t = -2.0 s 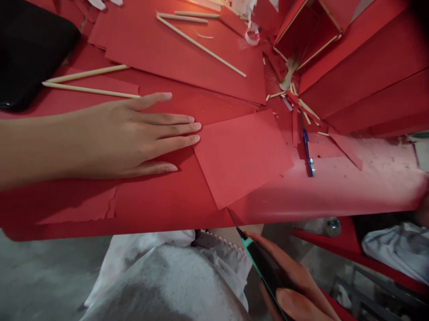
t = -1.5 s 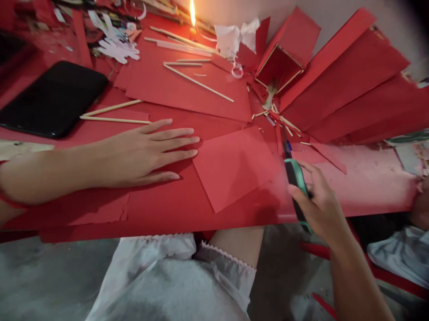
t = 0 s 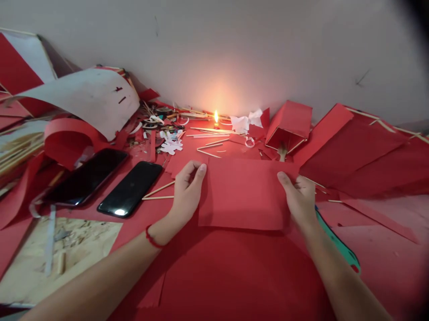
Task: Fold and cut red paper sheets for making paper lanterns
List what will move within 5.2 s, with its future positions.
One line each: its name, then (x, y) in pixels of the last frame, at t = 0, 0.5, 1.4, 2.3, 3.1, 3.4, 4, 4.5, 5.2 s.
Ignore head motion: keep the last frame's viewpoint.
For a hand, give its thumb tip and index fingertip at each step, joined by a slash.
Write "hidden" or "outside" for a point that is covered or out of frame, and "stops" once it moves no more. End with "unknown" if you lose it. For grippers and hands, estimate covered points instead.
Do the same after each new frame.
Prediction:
red paper sheet: (240, 194) (237, 197) (240, 196) (243, 192) (239, 192) (218, 195) (213, 192) (211, 202) (242, 195)
red paper sheet: (245, 194) (242, 197) (246, 195) (255, 192) (256, 191) (270, 196) (272, 204) (272, 204) (262, 196)
left hand: (206, 164)/(201, 178) (198, 167)/(196, 180) (199, 168)/(200, 181) (207, 170)/(208, 178) (205, 169)/(203, 176) (205, 169)/(203, 175) (203, 161)/(207, 170) (200, 168)/(205, 166) (203, 166)/(201, 176)
right hand: (278, 172)/(279, 184) (274, 175)/(278, 189) (276, 174)/(278, 185) (280, 173)/(297, 191) (280, 172)/(282, 182) (290, 175)/(291, 169) (256, 186)/(257, 169) (253, 202)/(238, 180) (277, 175)/(278, 174)

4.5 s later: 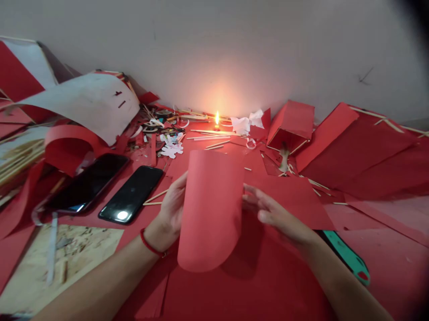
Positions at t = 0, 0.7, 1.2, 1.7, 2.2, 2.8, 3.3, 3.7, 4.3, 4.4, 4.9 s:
green and black utility knife: (343, 253) (343, 253) (343, 253) (343, 253) (343, 253) (343, 253) (343, 253) (343, 253) (343, 253) (343, 253) (351, 261)
red paper sheet: (212, 209) (244, 200) (242, 205) (244, 205) (243, 204) (240, 203) (241, 197) (239, 200) (230, 235) (230, 235) (240, 255)
red paper sheet: (290, 200) (264, 200) (248, 205) (249, 205) (248, 204) (248, 202) (249, 196) (247, 198) (264, 192) (263, 192) (284, 193)
left hand: (201, 173)/(205, 172) (204, 171)/(201, 180) (196, 174)/(197, 181) (207, 173)/(202, 187) (202, 173)/(198, 187) (200, 172)/(196, 187) (203, 174)/(200, 187) (200, 175)/(200, 184) (220, 179)/(214, 182) (225, 185)/(216, 180) (228, 196)/(227, 190)
right hand: (256, 208)/(239, 184) (279, 179)/(280, 177) (275, 180)/(277, 182) (279, 177)/(281, 178) (277, 178)/(280, 184) (278, 178)/(280, 183) (280, 177)/(282, 185) (275, 180)/(282, 192) (288, 175)/(298, 167) (287, 175)/(297, 166) (319, 222)/(330, 213)

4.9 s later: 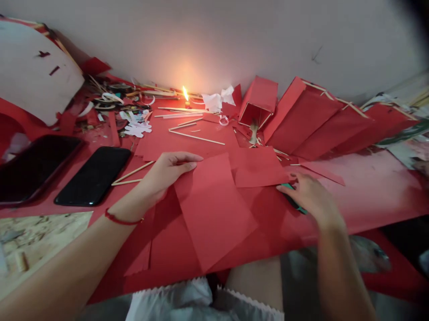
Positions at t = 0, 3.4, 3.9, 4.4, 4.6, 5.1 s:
green and black utility knife: (295, 199) hidden (272, 228) (294, 197) (269, 185) (285, 196)
red paper sheet: (214, 210) (209, 228) (209, 229) (207, 237) (207, 237) (210, 246)
left hand: (200, 165)/(200, 162) (219, 255)/(224, 216) (220, 254)/(223, 217) (219, 249)/(220, 218) (221, 252)/(218, 220) (225, 260)/(217, 232)

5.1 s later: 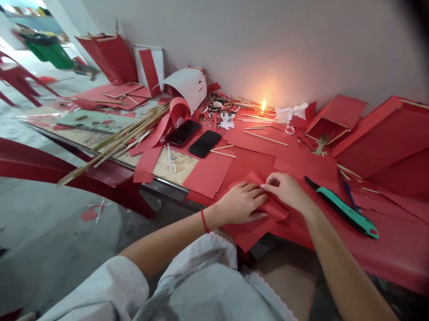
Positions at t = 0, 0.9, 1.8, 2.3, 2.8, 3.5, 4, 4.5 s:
red paper sheet: (253, 214) (245, 194) (246, 205) (248, 200) (246, 201) (245, 201) (244, 196) (243, 194)
left hand: (269, 216)/(267, 200) (279, 163)/(271, 168) (279, 173)/(263, 172) (279, 168)/(265, 169) (276, 171)/(261, 170) (276, 170)/(259, 166) (274, 164)/(258, 163) (273, 167)/(263, 166)
right hand: (262, 183)/(269, 187) (281, 160)/(283, 165) (282, 161)/(287, 169) (284, 161)/(287, 169) (283, 165)/(287, 171) (282, 163)/(286, 170) (284, 163)/(288, 169) (286, 163)/(289, 169)

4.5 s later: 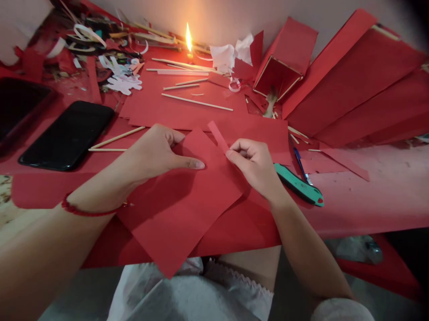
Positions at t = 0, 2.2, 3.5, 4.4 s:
red paper sheet: (184, 201) (187, 188) stops
red paper sheet: (257, 135) (257, 135) (230, 124) (238, 148)
narrow red paper strip: (221, 140) (325, 149) hidden hidden
left hand: (208, 166)/(194, 165) (190, 141)/(177, 104) (190, 90)/(185, 87) (188, 110)/(176, 136)
right hand: (228, 152)/(234, 162) (346, 141)/(335, 142) (311, 92)/(306, 117) (275, 116)/(274, 132)

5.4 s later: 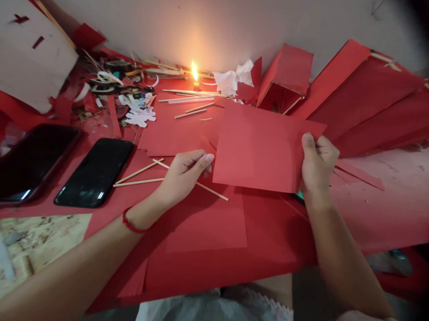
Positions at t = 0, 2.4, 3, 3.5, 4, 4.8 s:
red paper sheet: (208, 218) (208, 218) (208, 218) (232, 230) (219, 255) (238, 281)
red paper sheet: (263, 148) (316, 105) (303, 112) (297, 123) (254, 231) (241, 271)
thin bamboo stick: (194, 182) (206, 177) (203, 155) (194, 162) stops
left hand: (215, 154)/(206, 176) (193, 171)/(188, 175) (185, 161)/(182, 151) (254, 294)/(248, 230) outside outside
right hand: (307, 131)/(315, 156) (339, 128)/(319, 137) (329, 129)/(314, 139) (333, 131)/(327, 148) (312, 229)/(305, 220) (293, 284)/(290, 266)

